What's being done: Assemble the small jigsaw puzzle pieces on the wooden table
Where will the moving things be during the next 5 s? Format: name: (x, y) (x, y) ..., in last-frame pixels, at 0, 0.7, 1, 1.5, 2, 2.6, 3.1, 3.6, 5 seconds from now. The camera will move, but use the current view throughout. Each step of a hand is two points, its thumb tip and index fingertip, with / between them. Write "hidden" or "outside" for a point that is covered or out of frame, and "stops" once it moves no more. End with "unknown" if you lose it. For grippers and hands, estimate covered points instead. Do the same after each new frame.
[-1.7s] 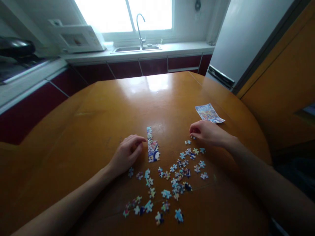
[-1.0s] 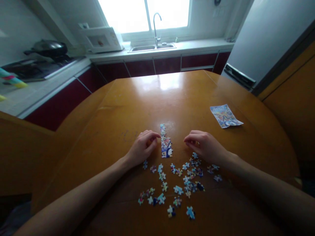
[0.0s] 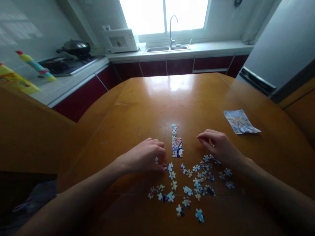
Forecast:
yellow-pink puzzle piece: (161, 187) (161, 187) (161, 187) (161, 187) (161, 189) (173, 173) (181, 162) (184, 156) (180, 126)
left hand: (165, 171)/(163, 165) (161, 166)/(164, 166) (161, 166)/(161, 166) (163, 186)/(167, 200) (166, 191)/(169, 201) (160, 188)/(163, 192) (179, 161)/(179, 159) (181, 161)/(182, 156) (169, 138)/(175, 134)
right hand: (201, 140)/(197, 141) (201, 140)/(198, 142) (201, 140)/(198, 142) (201, 140)/(199, 142) (202, 140)/(199, 142) (202, 140)/(200, 142) (185, 167)/(186, 168) (188, 158)/(187, 159) (185, 127)/(182, 129)

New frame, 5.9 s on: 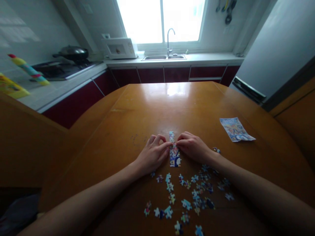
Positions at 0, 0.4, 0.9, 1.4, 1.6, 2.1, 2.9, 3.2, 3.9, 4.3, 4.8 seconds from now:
left hand: (169, 149)/(174, 145) (170, 151)/(175, 146) (171, 151)/(176, 145) (171, 150)/(176, 146) (170, 149)/(176, 145) (169, 149)/(175, 145) (169, 148)/(174, 145) (169, 149)/(174, 146) (165, 142)/(169, 139) stops
right hand: (178, 144)/(176, 149) (182, 143)/(176, 148) (181, 144)/(178, 149) (181, 143)/(178, 148) (181, 143)/(178, 148) (186, 139)/(180, 143) (184, 141)/(178, 147) (192, 134)/(184, 135) (218, 118)/(213, 116) (221, 154)/(220, 156) (223, 166)/(222, 166)

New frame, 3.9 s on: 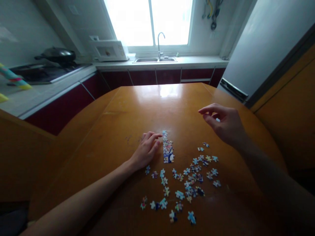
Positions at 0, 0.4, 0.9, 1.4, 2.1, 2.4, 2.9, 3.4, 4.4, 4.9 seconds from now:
pale yellow puzzle piece: (209, 159) (209, 159) (207, 157) (207, 155) (198, 141) (184, 133) (168, 137) (168, 138) (169, 139) (168, 140)
left hand: (158, 141)/(162, 138) (158, 141)/(162, 138) (158, 141)/(162, 138) (159, 142)/(163, 139) (161, 144)/(164, 143) (163, 149)/(168, 144) stops
right hand: (203, 115)/(199, 114) (209, 148)/(208, 150) (212, 158)/(210, 158) (212, 158)/(208, 158) (198, 142)/(199, 143) (183, 135)/(183, 134) (170, 137)/(168, 138) (169, 138)/(168, 140) (175, 130)/(171, 131) (173, 139)/(168, 144)

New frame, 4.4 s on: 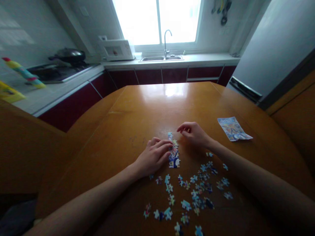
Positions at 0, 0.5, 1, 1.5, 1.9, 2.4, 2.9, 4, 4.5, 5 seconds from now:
left hand: (170, 153)/(174, 147) (170, 153)/(175, 147) (170, 153)/(175, 147) (168, 150)/(173, 144) (165, 146)/(170, 143) (167, 148)/(171, 143) (165, 145)/(169, 142) (165, 145)/(168, 143) stops
right hand: (182, 132)/(177, 133) (179, 141)/(174, 147) (180, 139)/(176, 144) (179, 140)/(174, 145) (179, 139)/(175, 145) (179, 140)/(174, 145) (182, 133)/(177, 138) (203, 129)/(199, 130) (214, 137)/(210, 137) (213, 139)/(211, 140)

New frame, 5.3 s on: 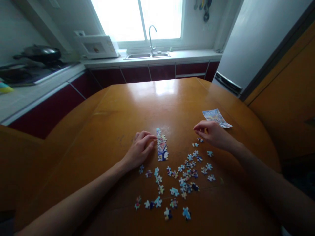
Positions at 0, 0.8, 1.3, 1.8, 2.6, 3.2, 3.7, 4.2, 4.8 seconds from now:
light blue puzzle piece: (141, 169) (141, 169) (141, 169) (141, 169) (141, 169) (162, 159) (164, 161) (165, 159) (166, 155)
left hand: (153, 142)/(156, 140) (152, 141)/(156, 140) (151, 145)/(152, 144) (143, 171)/(141, 168) (144, 169)/(145, 171) (163, 160)/(160, 159) (164, 165)/(163, 162) (164, 164)/(164, 161) (156, 149)/(159, 143)
right hand: (196, 132)/(194, 133) (189, 139)/(186, 141) (198, 127)/(196, 128) (199, 126)/(197, 128) (196, 129)/(194, 131) (172, 165)/(169, 163) (169, 168)/(165, 170) (169, 165)/(167, 167) (170, 158)/(167, 160)

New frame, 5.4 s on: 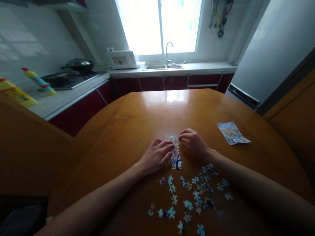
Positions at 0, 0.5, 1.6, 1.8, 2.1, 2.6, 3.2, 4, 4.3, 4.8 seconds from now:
left hand: (172, 153)/(176, 146) (173, 153)/(177, 146) (165, 140)/(171, 140) (166, 142)/(173, 143) (166, 145)/(175, 145) (168, 144)/(175, 143) (162, 138)/(168, 136) (169, 146)/(176, 144) stops
right hand: (180, 140)/(179, 142) (178, 143)/(177, 146) (180, 144)/(176, 145) (180, 144)/(176, 145) (181, 142)/(176, 143) (181, 142)/(177, 146) (190, 136)/(187, 140) (181, 142)/(177, 143) stops

